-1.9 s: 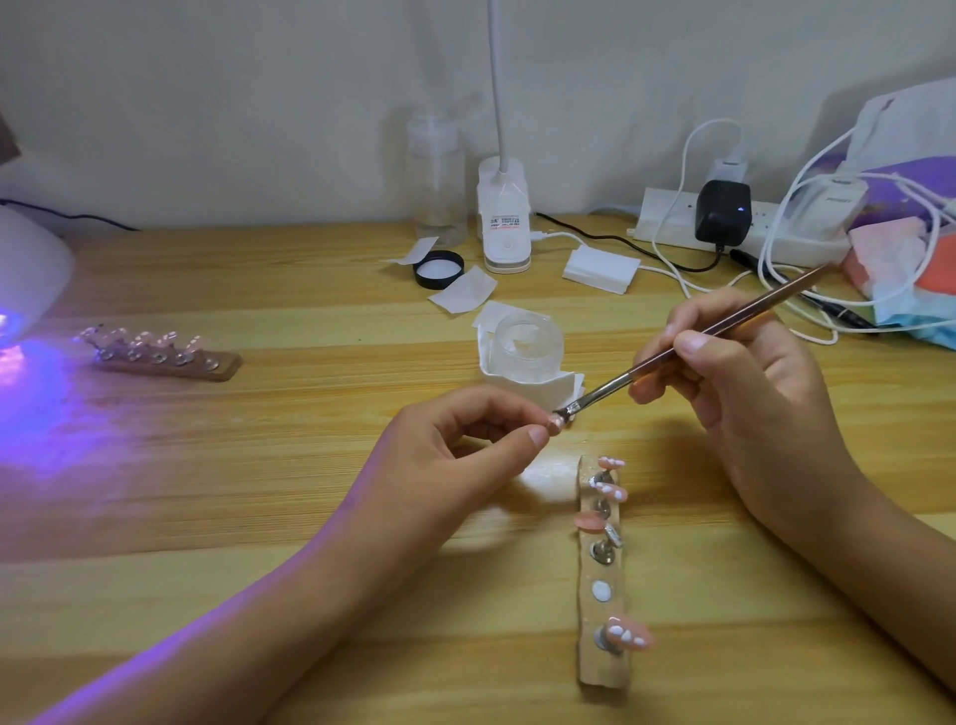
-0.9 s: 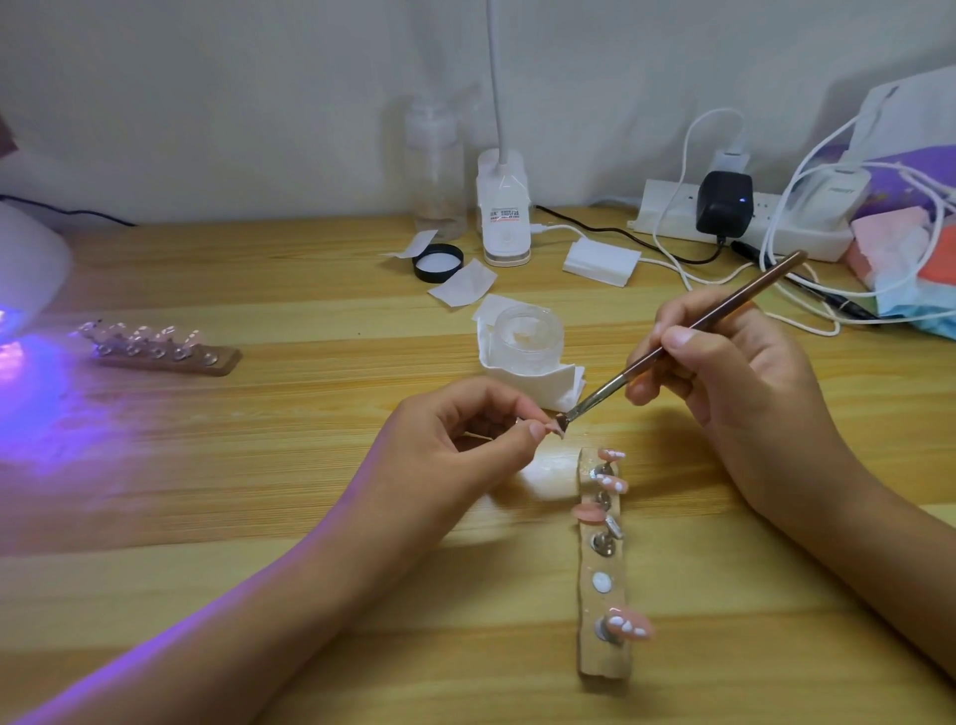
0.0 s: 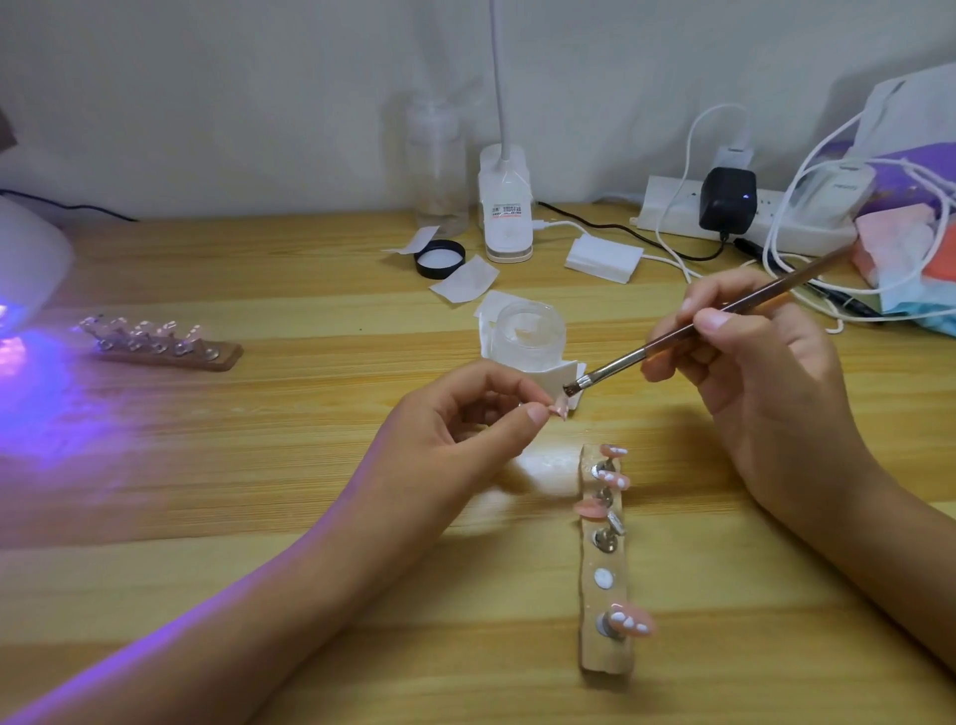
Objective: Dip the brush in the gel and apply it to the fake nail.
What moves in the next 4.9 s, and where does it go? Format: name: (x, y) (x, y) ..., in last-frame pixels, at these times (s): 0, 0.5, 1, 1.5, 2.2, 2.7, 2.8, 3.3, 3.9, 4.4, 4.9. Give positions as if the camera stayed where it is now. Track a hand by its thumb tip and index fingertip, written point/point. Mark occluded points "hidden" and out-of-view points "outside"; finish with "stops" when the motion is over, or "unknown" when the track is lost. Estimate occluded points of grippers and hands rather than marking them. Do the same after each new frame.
brown-handled nail brush: (708, 318) (701, 321) (697, 319) (714, 300) (712, 301) (710, 304) (711, 302) (736, 293) (662, 334) (689, 337) (667, 349)
pink fake nail with white dots on a metal stand: (559, 408) (550, 393) (552, 397) (511, 377) (617, 566) (623, 573) stops
wide pink fake nail with white dots on a metal stand: (624, 622) (624, 622) (624, 622) (624, 622) (624, 622) (639, 625) (644, 632) (470, 326) (459, 313) (487, 330) (508, 342)
translucent gel jar wrapped in tissue: (527, 339) (527, 339) (527, 339) (527, 339) (527, 339) (527, 339) (527, 339) (527, 339) (530, 346) (549, 357) (556, 363)
left hand: (544, 412)/(554, 413) (541, 413)/(561, 406) (543, 414)/(562, 411) (522, 392)/(523, 384) (614, 572)/(611, 555) (630, 646)/(654, 617) (639, 635)/(650, 615) (494, 357)/(506, 348) (483, 331)/(495, 347) (498, 350)/(511, 373) (509, 365)/(524, 390)
right hand: (697, 318)/(686, 316) (686, 319)/(679, 313) (675, 318)/(665, 305) (700, 293)/(682, 289) (697, 291)/(681, 289) (695, 294)/(680, 293) (697, 293)/(682, 291) (720, 291)/(667, 285) (644, 340)/(595, 334) (653, 344)/(616, 328) (631, 352)/(595, 357)

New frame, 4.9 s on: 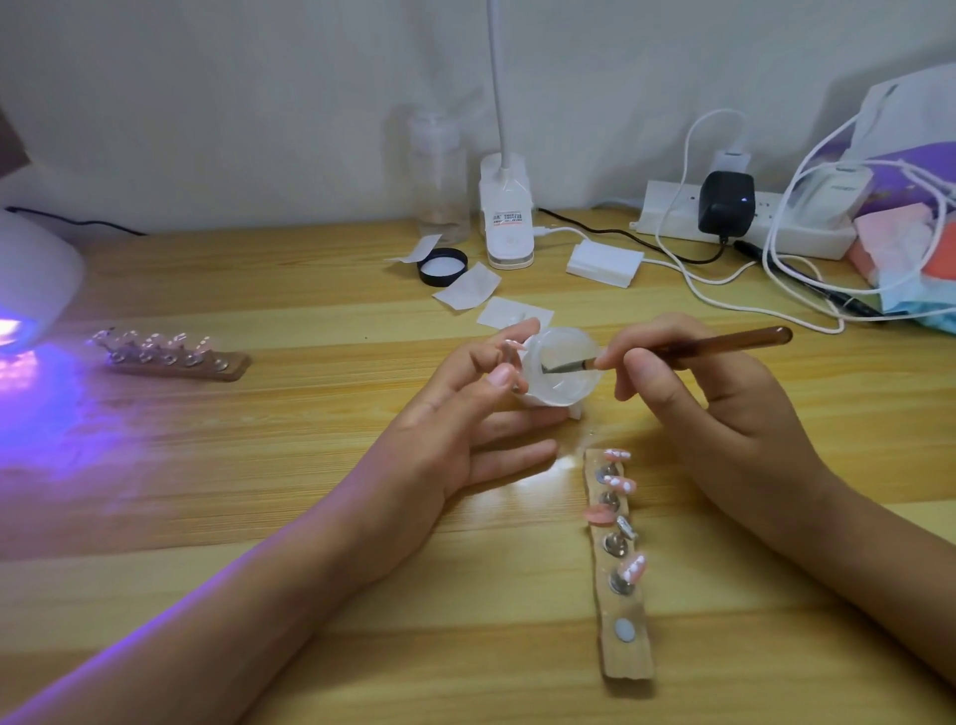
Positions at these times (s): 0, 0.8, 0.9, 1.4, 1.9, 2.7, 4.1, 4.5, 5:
brown-handled nail brush: (668, 353) (751, 306) (748, 306) (704, 323) (696, 333) (692, 335) (701, 330) (698, 334) (699, 319)
wide pink fake nail with white dots on a metal stand: (511, 348) (458, 328) (460, 327) (548, 399) (549, 402) (538, 400) (553, 404) (553, 408) (560, 414)
translucent gel jar wrapped in tissue: (559, 368) (525, 343) stops
left hand: (512, 371)/(528, 395) (475, 343)/(490, 344) (478, 351)/(485, 348) (546, 421)/(550, 413) (555, 424)/(553, 423) (553, 421)/(547, 424) (559, 416)/(567, 417) (562, 416)/(562, 426) (554, 425)/(567, 426)
right hand: (633, 356)/(597, 361) (719, 311)/(683, 291) (727, 311)/(689, 294) (703, 314)/(686, 313) (686, 329)/(674, 336) (690, 330)/(661, 335) (696, 323)/(679, 332) (691, 329)/(672, 336) (707, 272)/(675, 313)

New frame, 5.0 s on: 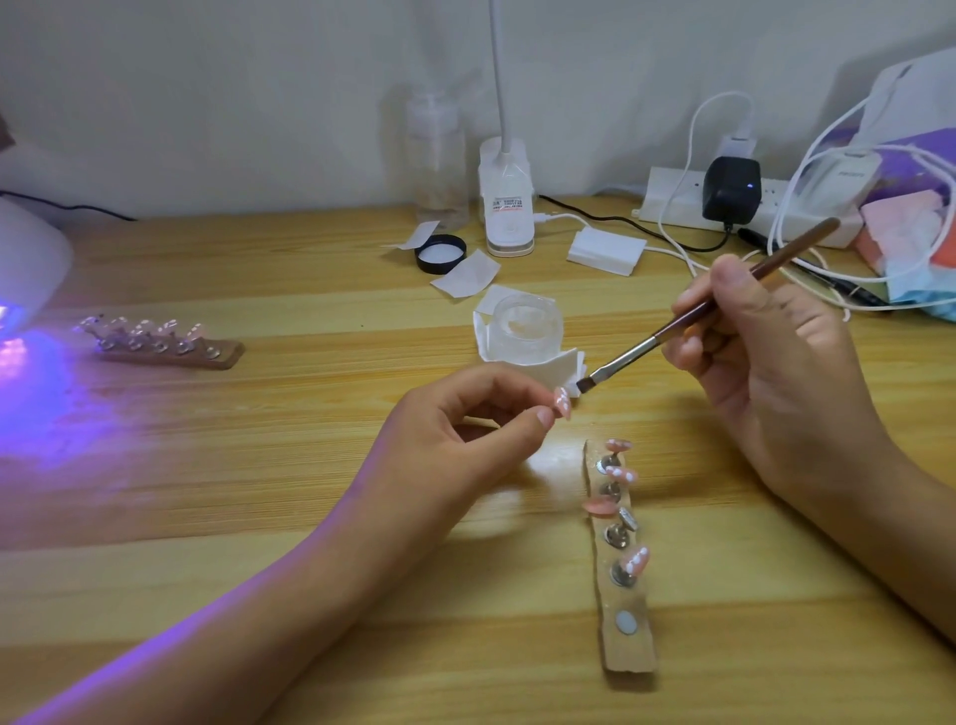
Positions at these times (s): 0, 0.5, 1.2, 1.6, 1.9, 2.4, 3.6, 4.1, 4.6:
brown-handled nail brush: (707, 305) (698, 312) (712, 306) (694, 325) (700, 324) (706, 323) (709, 306) (678, 321) (677, 321)
wide pink fake nail with white dots on a metal stand: (562, 404) (560, 418) (549, 379) (550, 395) (554, 392) (546, 389) stops
left hand: (555, 414)/(569, 416) (555, 422)/(567, 429) (560, 400)/(572, 383) (555, 412)/(553, 414) (550, 414)/(549, 416) (550, 412)/(551, 413) (556, 396)/(548, 402) (555, 412)/(548, 413) (552, 412)/(550, 415)
right hand: (716, 256)/(682, 299) (700, 285)/(663, 316) (710, 288)/(688, 295) (692, 311)/(675, 320) (698, 313)/(680, 319) (693, 313)/(673, 320) (707, 273)/(690, 301) (692, 289)/(657, 311) (690, 286)/(660, 310)

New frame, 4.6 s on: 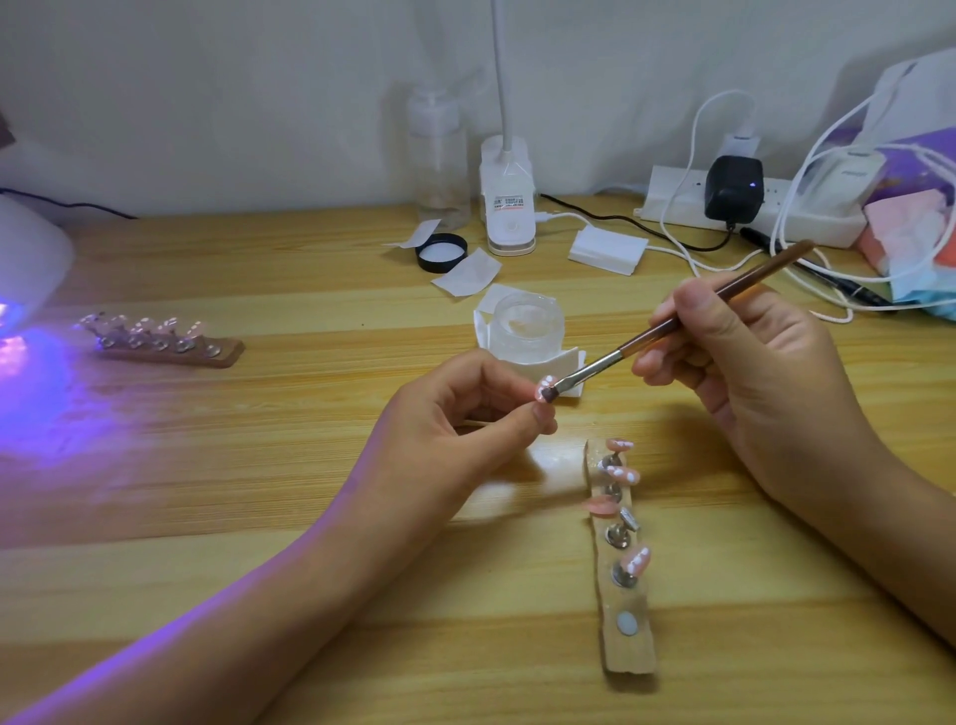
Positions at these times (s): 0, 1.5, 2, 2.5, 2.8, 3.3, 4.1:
brown-handled nail brush: (680, 320) (768, 283) (761, 287) (767, 285) (914, 214) (721, 444) (721, 444)
wide pink fake nail with white dots on a metal stand: (545, 390) (641, 632) stops
slim pink fake nail tip: (602, 507) (609, 515) (618, 520) (611, 505) (571, 419) (557, 382) (534, 369)
left hand: (553, 411)/(551, 414) (607, 531)/(592, 483) (627, 530)/(603, 506) (601, 512)/(592, 503) (575, 444)/(573, 431) (565, 398)/(573, 396) (545, 380)/(558, 382)
right hand: (693, 285)/(662, 309) (751, 248)/(718, 268) (740, 253)/(708, 272) (744, 252)/(718, 270) (779, 208)/(741, 199) (732, 420)/(666, 360) (541, 382)/(528, 350)

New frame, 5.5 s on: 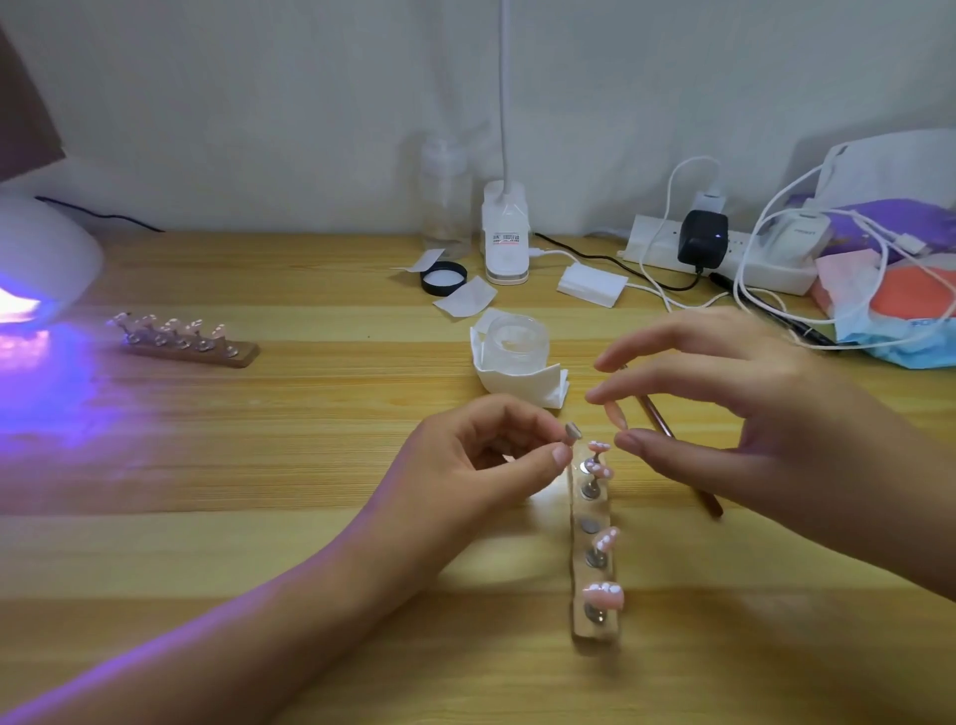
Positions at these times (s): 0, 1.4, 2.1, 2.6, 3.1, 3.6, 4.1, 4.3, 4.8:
brown-handled nail brush: (675, 448) (675, 448) (675, 448) (664, 434) (666, 416) (739, 320) (628, 298) (628, 298) (617, 332)
wide pink fake nail with white dots on a metal stand: (602, 599) (602, 599) (602, 599) (602, 599) (615, 601) (490, 346) (459, 329) (478, 337) (478, 338)
slim pink fake nail tip: (615, 414) (587, 443) (603, 488) (602, 504) stops
small metal nail stand: (572, 433) (579, 455) (593, 501) (592, 520) stops
translucent gel jar wrapped in tissue: (515, 353) (515, 353) (515, 353) (515, 353) (515, 353) (515, 353) (513, 347) (528, 352) (527, 371)
left hand: (570, 455)/(573, 445) (576, 464)/(575, 466) (604, 511)/(603, 500) (599, 543)/(587, 511) (625, 614)/(640, 593) (504, 372)/(508, 354) (471, 340)/(483, 332) (484, 351)/(499, 345) (495, 358)/(505, 368)
right hand: (608, 441)/(588, 405) (592, 475)/(555, 441) (642, 389)/(636, 359) (644, 392)/(613, 374) (640, 403)/(612, 355) (680, 332)/(678, 291) (610, 313)/(562, 316) (616, 307)/(568, 318) (585, 337)/(553, 360)

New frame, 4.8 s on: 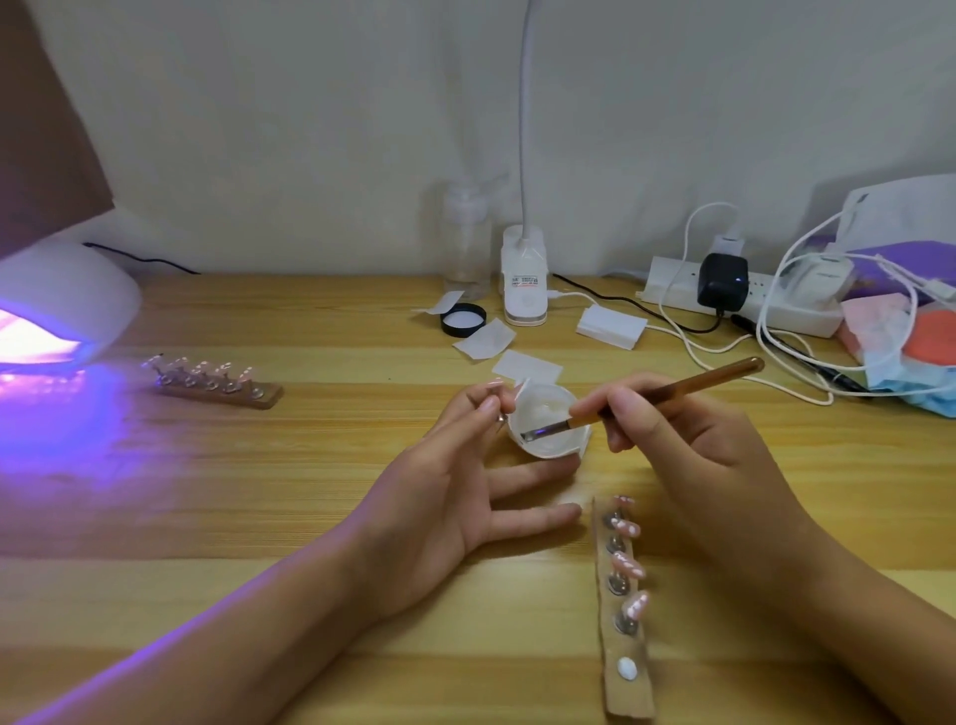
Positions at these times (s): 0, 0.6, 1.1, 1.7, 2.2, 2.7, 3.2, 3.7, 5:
brown-handled nail brush: (642, 399) (616, 446) (691, 379) (703, 366) (712, 380) (700, 388) (678, 406) (694, 400) (705, 380)
wide pink fake nail with white dots on a metal stand: (499, 390) (514, 397) (497, 394) (489, 389) (516, 410) (574, 454) (569, 463) (574, 461) (586, 470)
left hand: (516, 410)/(525, 419) (523, 418)/(530, 431) (511, 413)/(520, 422) (512, 408)/(509, 401) (527, 435)/(541, 413) (582, 469)/(575, 462) (569, 475)/(577, 471) (583, 479)/(576, 477) (593, 484)/(580, 481)
right hand: (606, 391)/(575, 413) (588, 431)/(575, 436) (657, 375)/(629, 386) (711, 345)/(670, 359) (704, 374)/(679, 373) (703, 361)/(695, 378) (679, 379)/(673, 396) (680, 369)/(673, 389) (713, 342)/(682, 373)

